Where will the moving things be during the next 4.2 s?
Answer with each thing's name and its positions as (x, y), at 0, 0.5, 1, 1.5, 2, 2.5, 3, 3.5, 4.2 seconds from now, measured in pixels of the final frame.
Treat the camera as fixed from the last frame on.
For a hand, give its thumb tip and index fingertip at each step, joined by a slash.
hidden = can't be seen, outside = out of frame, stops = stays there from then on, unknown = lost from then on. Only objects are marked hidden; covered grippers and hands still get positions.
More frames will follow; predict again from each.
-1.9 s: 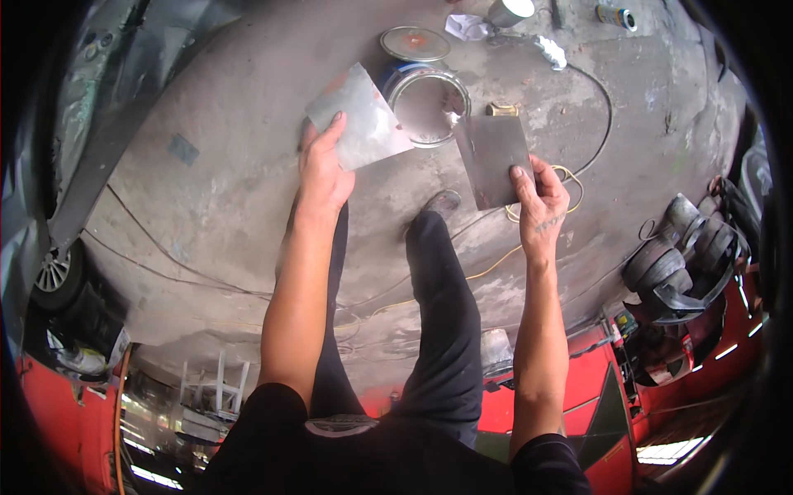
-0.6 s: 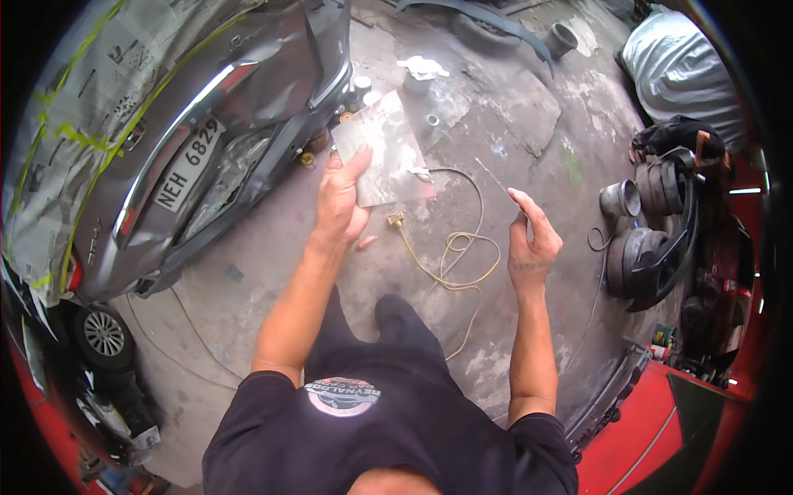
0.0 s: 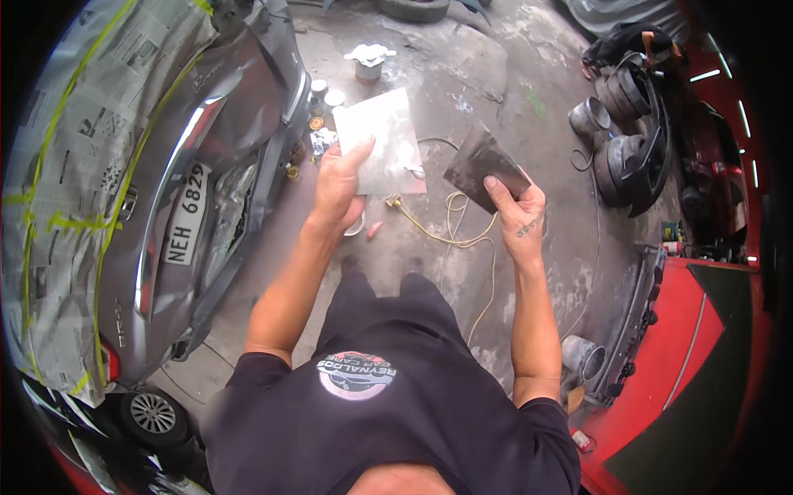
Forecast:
large silver metal mixing plate: (380, 141) (405, 160) (407, 169) (398, 179) (398, 180) (404, 181) (399, 178) (402, 176) (386, 162)
small metal putty spreader: (487, 168) (457, 206) (457, 205) (466, 228) (457, 225) (460, 211) (460, 217) (446, 202) (447, 210)
left hand: (372, 140)/(380, 128) (398, 146)/(410, 144) (395, 158)/(404, 153) (389, 168)/(396, 166) (395, 166)/(403, 161) (389, 172)/(401, 167) (395, 169)/(403, 163) (389, 171)/(399, 167) (383, 158)/(394, 155)
right hand: (492, 185)/(489, 165) (464, 227)/(449, 208) (467, 238)/(454, 216) (466, 258)/(453, 238) (451, 251)/(435, 230) (468, 249)/(450, 219) (458, 248)/(438, 224) (455, 247)/(438, 215) (456, 244)/(440, 216)

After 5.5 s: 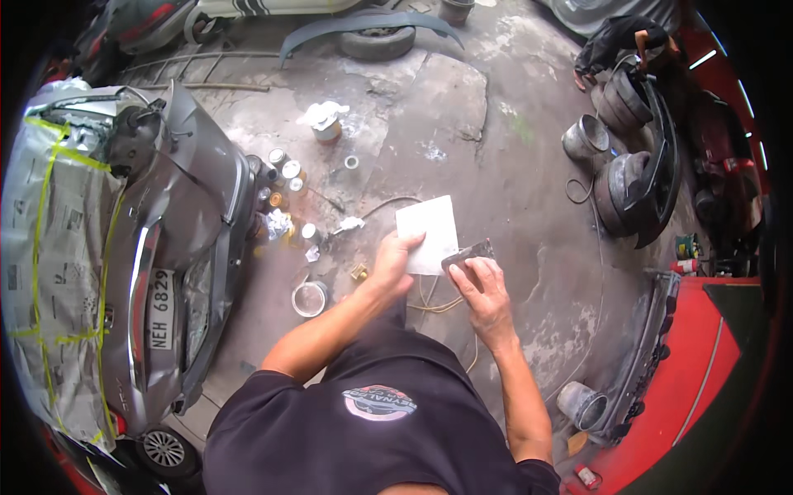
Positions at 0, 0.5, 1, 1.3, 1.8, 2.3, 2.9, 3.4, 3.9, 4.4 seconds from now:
large silver metal mixing plate: (428, 235) (410, 81) (356, 31) (353, 2) (361, 15) (375, 43) (346, 28) (342, 25) stops
small metal putty spreader: (468, 257) (441, 89) (383, 15) (394, 5) (397, 18) (386, 21) (375, 23) (358, 28) (359, 24) (351, 25)
left hand: (421, 234)/(426, 226) (397, 75)/(406, 85) (350, 30)/(353, 31) outside/(344, 2) (354, 13)/(359, 17) (369, 43)/(374, 46) (343, 26)/(347, 29) (338, 23)/(344, 25) stops
right hand: (471, 290)/(456, 269) (441, 105)/(426, 86) (403, 26)/(385, 13) (412, 11)/(393, 1) (400, 19)/(398, 17) (386, 62)/(384, 57) (381, 23)/(373, 21) (365, 31)/(354, 28) (365, 28)/(357, 25) (356, 28)/(349, 27)

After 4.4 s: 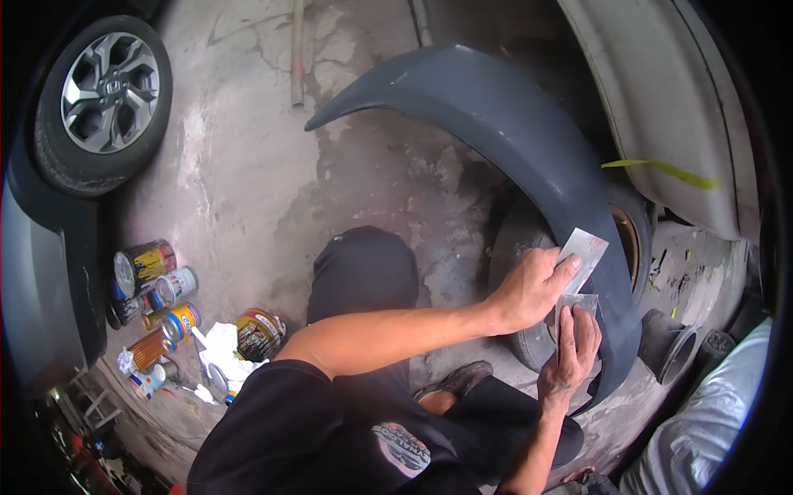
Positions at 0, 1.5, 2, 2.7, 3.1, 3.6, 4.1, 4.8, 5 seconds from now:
large silver metal mixing plate: (579, 260) (546, 284) (552, 284) (558, 278) (553, 271) (550, 274) (553, 263) (561, 279) (553, 274)
small metal putty spreader: (576, 312) (567, 328) (553, 332) (567, 337) (549, 336) (562, 341) (549, 340) (569, 335) (554, 337)
left hand: (579, 258)/(564, 276) (553, 275)/(549, 268) (557, 275)/(554, 274) (562, 276)/(559, 260) (559, 255)/(553, 251) (559, 265)/(553, 251) (559, 245)/(553, 240) (564, 271)/(556, 268) (559, 260)/(553, 258)
right hand: (561, 335)/(565, 309) (541, 353)/(558, 332) (531, 352)/(546, 327) (546, 357)/(567, 332) (523, 356)/(541, 332) (538, 358)/(561, 334) (527, 355)/(543, 334) (544, 344)/(568, 324) (528, 349)/(547, 327)

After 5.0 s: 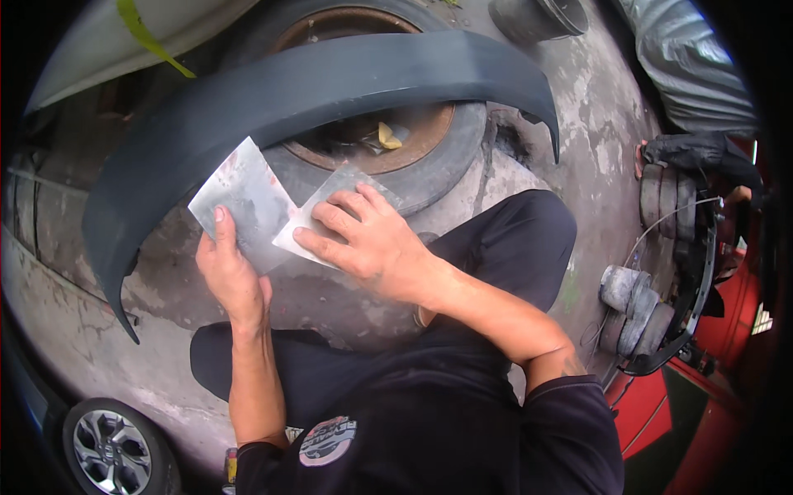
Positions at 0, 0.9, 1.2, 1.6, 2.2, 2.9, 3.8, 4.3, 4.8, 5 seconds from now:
large silver metal mixing plate: (244, 204) (248, 211) (207, 207) (197, 223) (193, 214) (193, 221) (210, 206) (203, 198) (192, 217) (194, 225)
small metal putty spreader: (335, 214) (327, 205) (317, 197) (316, 172) (285, 203) (290, 210) (253, 183) (247, 200) (263, 185) (280, 213)
left hand: (214, 209)/(234, 193) (219, 208)/(259, 204) (185, 210)/(203, 183) (189, 221)/(199, 195) (175, 218)/(184, 194) (171, 221)/(186, 199) (172, 212)/(214, 186) (174, 206)/(194, 183) (172, 222)/(184, 193) (171, 226)/(184, 200)
right hand: (337, 254)/(302, 232) (361, 231)/(310, 220) (349, 226)/(302, 218) (351, 198)/(295, 189) (325, 233)/(266, 227) (323, 230)/(272, 226) (262, 213)/(245, 173) (301, 218)/(239, 213) (297, 208)/(240, 203) (306, 240)/(256, 237)

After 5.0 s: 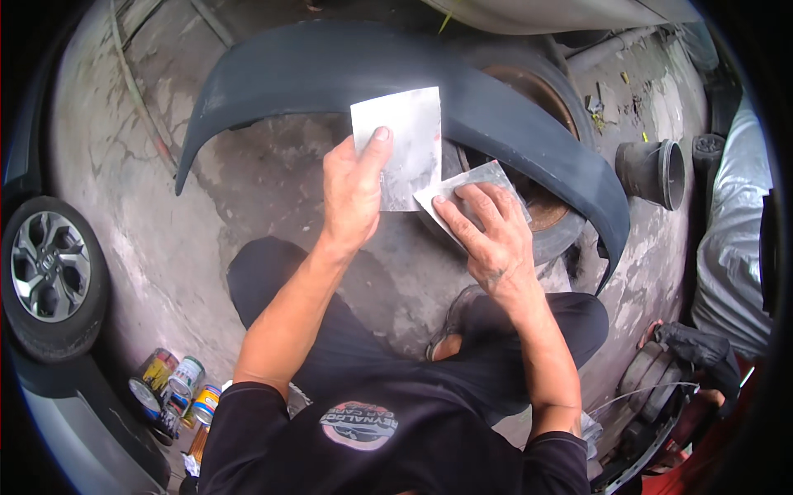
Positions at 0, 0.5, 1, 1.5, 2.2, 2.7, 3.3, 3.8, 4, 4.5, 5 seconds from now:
large silver metal mixing plate: (399, 148) (407, 159) (403, 150) (411, 158) (394, 138) (375, 113) (345, 133) (335, 132) (328, 128) (370, 146) (354, 139)
small metal putty spreader: (471, 200) (473, 190) (460, 199) (492, 182) (464, 170) (445, 152) (434, 150) (428, 179) (433, 177) (442, 170) (423, 175)
left hand: (384, 130)/(401, 123) (395, 141)/(406, 134) (385, 131)/(408, 136) (400, 141)/(416, 129) (371, 116)/(398, 113) (360, 111)/(390, 130) (326, 118)/(346, 101) (313, 117)/(338, 106) (315, 116)/(332, 105) (348, 130)/(372, 136) (339, 129)/(350, 121)
right hand: (466, 233)/(443, 202) (472, 231)/(447, 201) (468, 230)/(440, 203) (502, 215)/(477, 187) (485, 204)/(455, 175) (454, 186)/(428, 155) (443, 190)/(411, 165) (440, 213)/(402, 185) (448, 215)/(420, 183) (451, 204)/(424, 169) (436, 218)/(406, 183)

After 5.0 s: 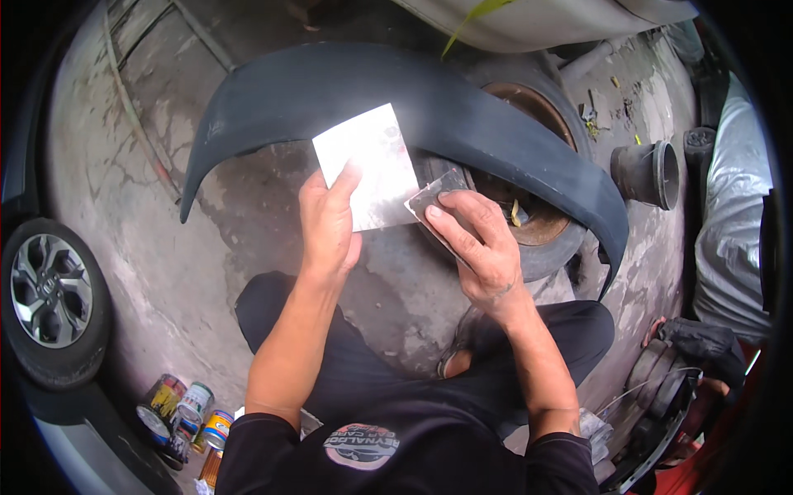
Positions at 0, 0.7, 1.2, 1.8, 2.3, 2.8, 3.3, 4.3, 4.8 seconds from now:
large silver metal mixing plate: (368, 167) (365, 165) (379, 174) (356, 158) (354, 164) (318, 153) (296, 146) (304, 145) (309, 144)
small metal putty spreader: (440, 203) (444, 226) (467, 217) (451, 222) (464, 195) (440, 162) (433, 61) (437, 72) (414, 62)
left hand: (355, 158)/(363, 149) (333, 154)/(355, 147) (363, 165)/(371, 150) (337, 149)/(351, 140) (339, 159)/(349, 142) (299, 148)/(303, 131) (274, 144)/(277, 130) unknown
right hand: (452, 243)/(426, 213) (450, 256)/(427, 232) (470, 247)/(450, 216) (463, 251)/(439, 223) (474, 226)/(449, 198) (479, 182)/(454, 153) (460, 78)/(442, 57) (464, 90)/(437, 69) (443, 75)/(417, 59)

